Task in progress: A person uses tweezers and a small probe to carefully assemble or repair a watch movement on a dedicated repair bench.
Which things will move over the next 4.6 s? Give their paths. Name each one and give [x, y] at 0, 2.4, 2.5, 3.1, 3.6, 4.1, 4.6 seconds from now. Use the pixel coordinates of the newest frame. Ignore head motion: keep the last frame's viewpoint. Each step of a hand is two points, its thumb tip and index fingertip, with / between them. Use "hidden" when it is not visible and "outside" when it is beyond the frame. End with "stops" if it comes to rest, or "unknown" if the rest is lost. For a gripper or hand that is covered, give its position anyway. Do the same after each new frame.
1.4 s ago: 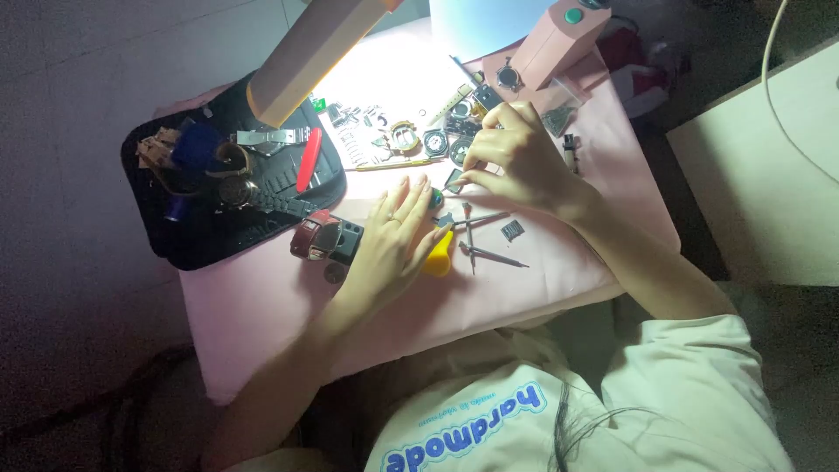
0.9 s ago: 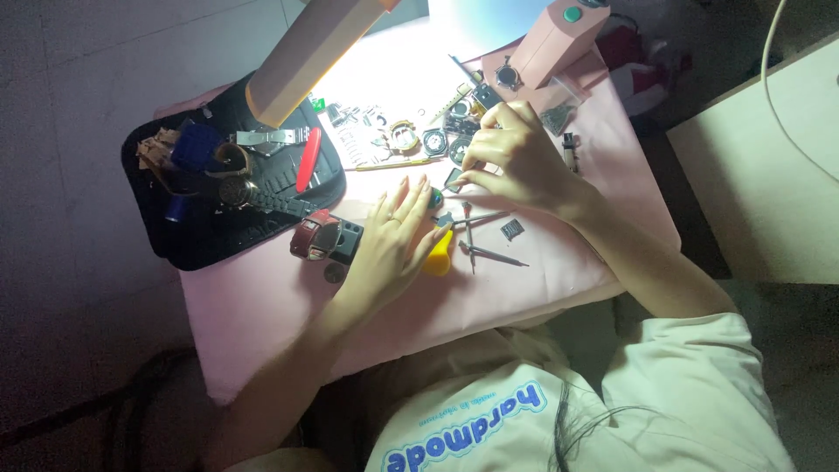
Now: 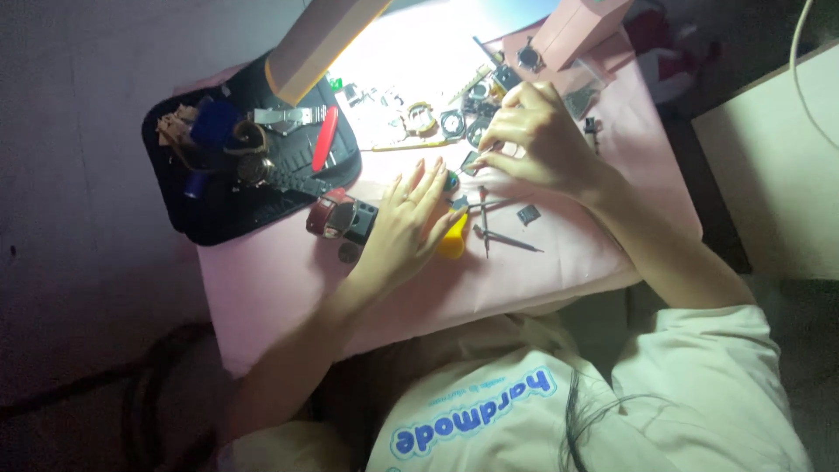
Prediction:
metal tweezers: hidden hidden [456, 38] [468, 156] stops
left hand: [458, 216]/[444, 168] [444, 212]/[439, 168] [440, 209]/[439, 169] [448, 215]/[445, 172] stops

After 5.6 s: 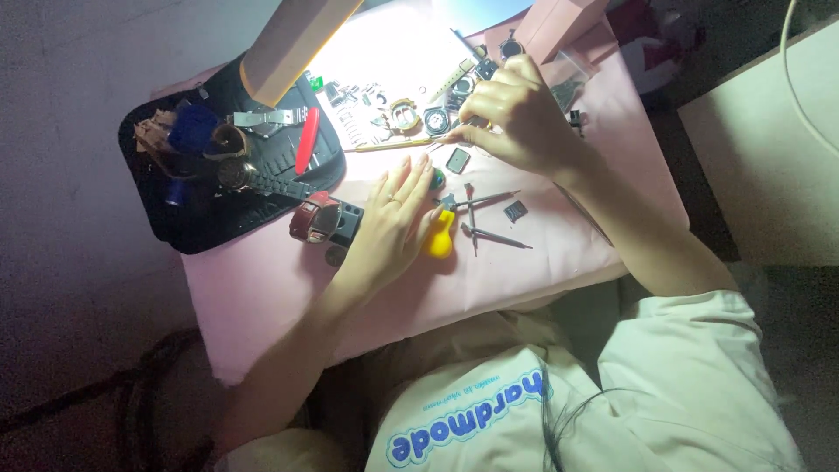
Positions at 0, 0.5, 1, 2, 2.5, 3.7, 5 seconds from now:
silver precision screwdriver: [472, 218] [472, 218] [472, 218] [472, 218] [465, 209] [444, 175] [451, 156]
right hand: [444, 141]/[468, 123] [452, 147]/[473, 138] [465, 157]/[454, 133] [461, 192]/[474, 178] [468, 200]/[471, 189] [453, 189]/[442, 178] [445, 163]/[455, 170]

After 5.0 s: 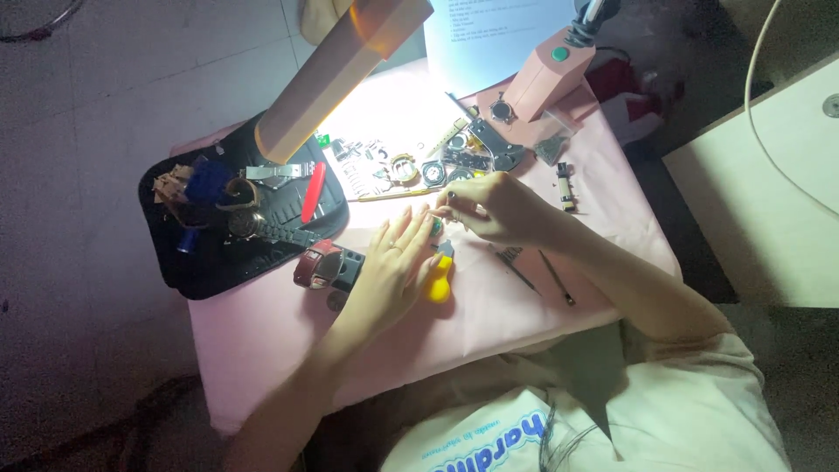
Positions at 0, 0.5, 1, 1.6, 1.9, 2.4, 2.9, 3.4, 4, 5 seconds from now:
right hand: [443, 209]/[453, 215] [445, 207]/[455, 217] [443, 207]/[458, 217] [443, 205]/[454, 214] [443, 202]/[455, 215] [442, 207]/[461, 217] [440, 215]/[454, 211] [442, 212]/[451, 208] [439, 210]/[447, 206] [430, 212]/[434, 203]

